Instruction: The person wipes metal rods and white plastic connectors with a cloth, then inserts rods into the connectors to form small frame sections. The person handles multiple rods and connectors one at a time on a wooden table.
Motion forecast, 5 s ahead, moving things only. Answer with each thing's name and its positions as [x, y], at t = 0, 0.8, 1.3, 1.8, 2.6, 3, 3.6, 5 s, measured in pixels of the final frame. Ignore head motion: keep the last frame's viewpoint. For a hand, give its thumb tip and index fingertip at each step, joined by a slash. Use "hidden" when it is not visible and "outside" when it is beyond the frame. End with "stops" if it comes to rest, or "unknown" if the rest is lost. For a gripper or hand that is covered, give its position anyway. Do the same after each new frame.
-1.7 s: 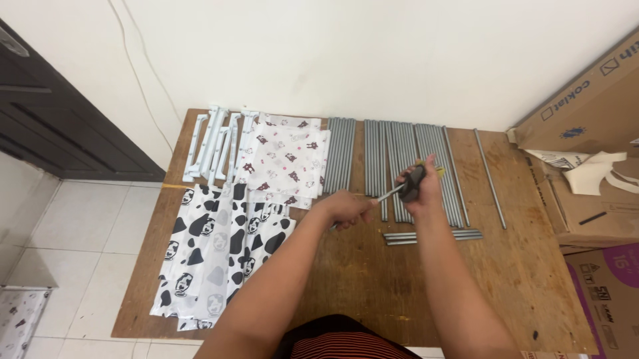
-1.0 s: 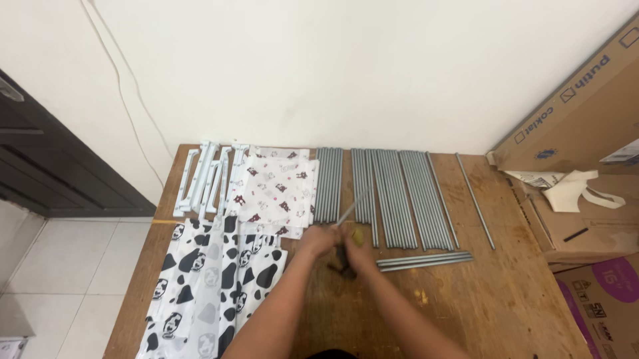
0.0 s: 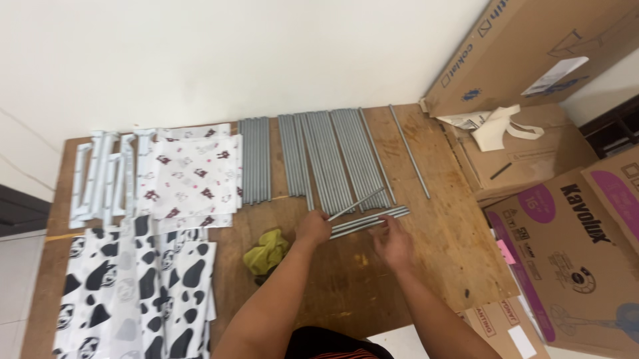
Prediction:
gray metal rod: [354, 204] [367, 216] stops
white plastic connector bar: [129, 177] [129, 177] [129, 177] [129, 177] [129, 177] [129, 177] [132, 181] [257, 186]
left hand: [326, 222]/[327, 217] [342, 223]/[345, 216] [338, 223]/[342, 218] [282, 217]/[284, 215] [115, 223]/[105, 216] [124, 219]/[114, 219] [118, 219]/[122, 219] [249, 210]/[252, 214]
right hand: [371, 231]/[381, 217] [389, 221]/[388, 205] [391, 222]/[395, 206] [335, 215]/[339, 204] [138, 250]/[133, 230] [136, 249]/[131, 233] [135, 250]/[128, 229] [278, 254]/[281, 235]

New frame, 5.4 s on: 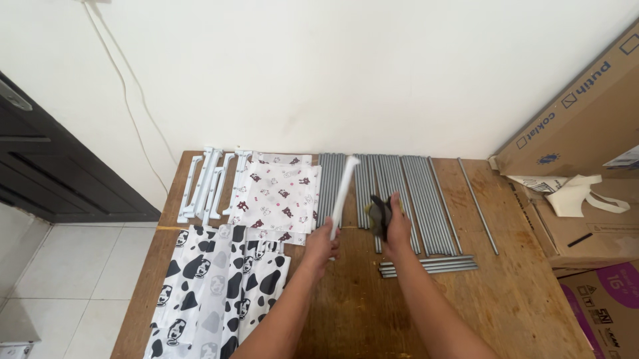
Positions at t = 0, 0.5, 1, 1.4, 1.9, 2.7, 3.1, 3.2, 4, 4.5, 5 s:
olive green and gray cloth: [378, 216] [358, 207] [385, 190] [377, 207] [449, 199] [385, 210] [369, 221] [370, 222] [381, 223] [367, 228] [403, 203]
white plastic connector bar: [341, 197] [362, 192] [375, 203] [366, 210] [346, 216] [373, 223] [365, 217] [368, 219] [372, 224] [368, 217] [378, 226]
left hand: [329, 220]/[337, 235] [347, 216]/[357, 230] [363, 222]/[364, 236] [355, 226]/[360, 234] [339, 219]/[345, 223] [366, 233]/[366, 225] [362, 228]/[362, 219] [362, 229]/[362, 217] [362, 235]/[356, 245] [359, 229]/[356, 234] [373, 246]/[359, 254]
right hand: [397, 197]/[379, 205] [359, 194]/[363, 198] [387, 176]/[380, 200] [372, 197]/[374, 208] [472, 195]/[451, 187] [406, 194]/[385, 207] [369, 203]/[362, 215] [369, 204]/[364, 216] [382, 201]/[378, 216] [367, 210]/[361, 226] [399, 187]/[398, 196]

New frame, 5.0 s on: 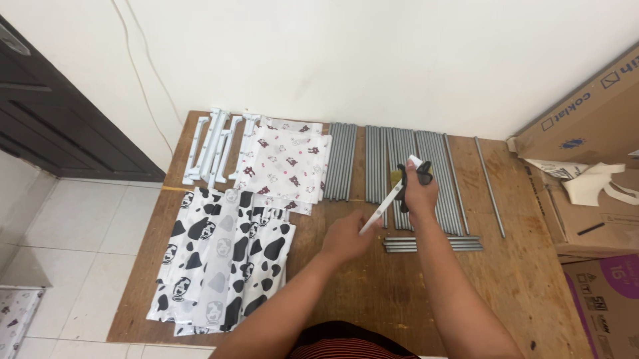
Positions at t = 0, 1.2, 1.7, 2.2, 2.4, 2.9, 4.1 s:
olive green and gray cloth: [412, 179] [360, 215] [359, 225] [365, 237] [355, 220] [357, 203] [369, 203]
white plastic connector bar: [385, 201] [354, 212] [342, 196] [287, 189] [313, 203] [318, 202] [314, 218]
left hand: [379, 221]/[364, 228] [347, 190]/[356, 197] [332, 172]/[343, 179] [291, 169]/[295, 173] [338, 190]/[327, 200] [346, 214]/[334, 201] [331, 210]/[318, 205]
right hand: [411, 163]/[408, 172] [349, 209]/[346, 210] [343, 214]/[350, 224] [356, 234]/[363, 231] [369, 199]/[356, 199] [372, 192]/[362, 187] [394, 198]/[377, 194]

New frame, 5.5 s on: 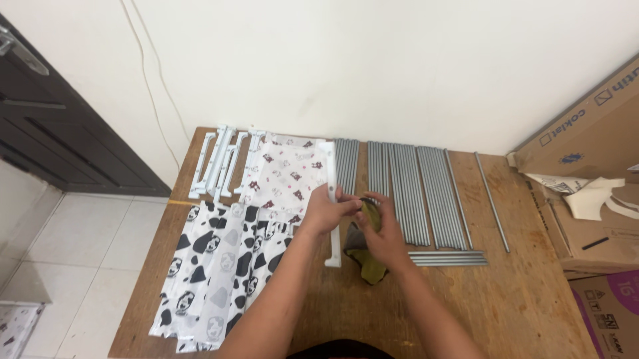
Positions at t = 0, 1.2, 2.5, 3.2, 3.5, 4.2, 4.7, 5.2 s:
olive green and gray cloth: [366, 242] [370, 248] [365, 265] [366, 236] [360, 241] [365, 228] stops
white plastic connector bar: [332, 203] [329, 215] [348, 211] [335, 237] [335, 241] [338, 244] stops
left hand: [357, 203]/[339, 199] [354, 208]/[347, 209] [359, 219]/[352, 220] [344, 200]/[361, 224] [344, 201]/[360, 225] [349, 203]/[362, 230] [352, 208]/[361, 234] [354, 209]/[362, 235]
right hand: [360, 215]/[366, 198] [361, 211]/[355, 212] [370, 214]/[369, 227] [371, 199]/[371, 190] [373, 195]/[373, 189] [371, 195]/[376, 187] [372, 202]/[375, 193] [373, 205]/[377, 198]

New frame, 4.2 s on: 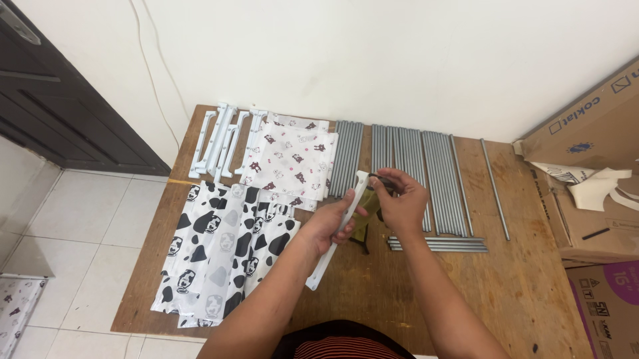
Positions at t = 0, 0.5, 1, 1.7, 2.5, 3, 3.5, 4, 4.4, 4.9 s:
olive green and gray cloth: [365, 214] [366, 214] [366, 215] [363, 220] [369, 227] [365, 227] [367, 225] [369, 229] [375, 235] [370, 233]
white plastic connector bar: [337, 229] [337, 231] [339, 231] [335, 227] [344, 241] [340, 241] [345, 239] [345, 240] [353, 228] [337, 239]
left hand: [351, 189]/[363, 216] [353, 193]/[361, 220] [355, 195]/[362, 221] [359, 193]/[370, 193] [368, 204]/[376, 201] [363, 200]/[367, 206] [371, 202]/[380, 201] [370, 202]/[379, 206] [379, 204]/[377, 191] [363, 204]/[367, 200]
right hand: [373, 181]/[378, 173] [374, 188]/[377, 179] [375, 191]/[378, 184] [377, 187]/[379, 183] [384, 189]/[385, 190] [377, 201]/[378, 190] [381, 192]/[381, 191] [381, 197]/[381, 191] [394, 189]/[388, 188] [375, 198]/[375, 190]

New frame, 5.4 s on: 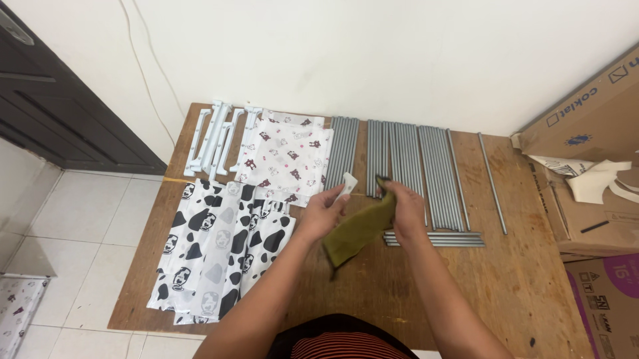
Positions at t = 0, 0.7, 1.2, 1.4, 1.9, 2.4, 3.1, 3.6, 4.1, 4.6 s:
olive green and gray cloth: [359, 227] [343, 243] [342, 243] [345, 239] [363, 248] [365, 254] [361, 255] [362, 260] stops
white plastic connector bar: [332, 207] [340, 213] [340, 211] [344, 209] [332, 193] [341, 201] [324, 234] [330, 207] [336, 213] [331, 230]
left hand: [349, 198]/[347, 186] [356, 200]/[355, 195] [356, 202]/[354, 190] [357, 201]/[355, 193] [360, 198]/[359, 183] [358, 203]/[358, 206] [354, 192]/[345, 218] [356, 213]/[359, 202] [351, 212]/[361, 199] [357, 203]/[353, 220]
right hand: [390, 185]/[381, 187] [356, 191]/[354, 183] [358, 186]/[367, 178] [367, 188]/[364, 193] [367, 187]/[359, 200] [362, 195]/[361, 218] [356, 209]/[350, 211] [367, 203]/[351, 203] [369, 208]/[360, 219] [366, 206]/[361, 206]

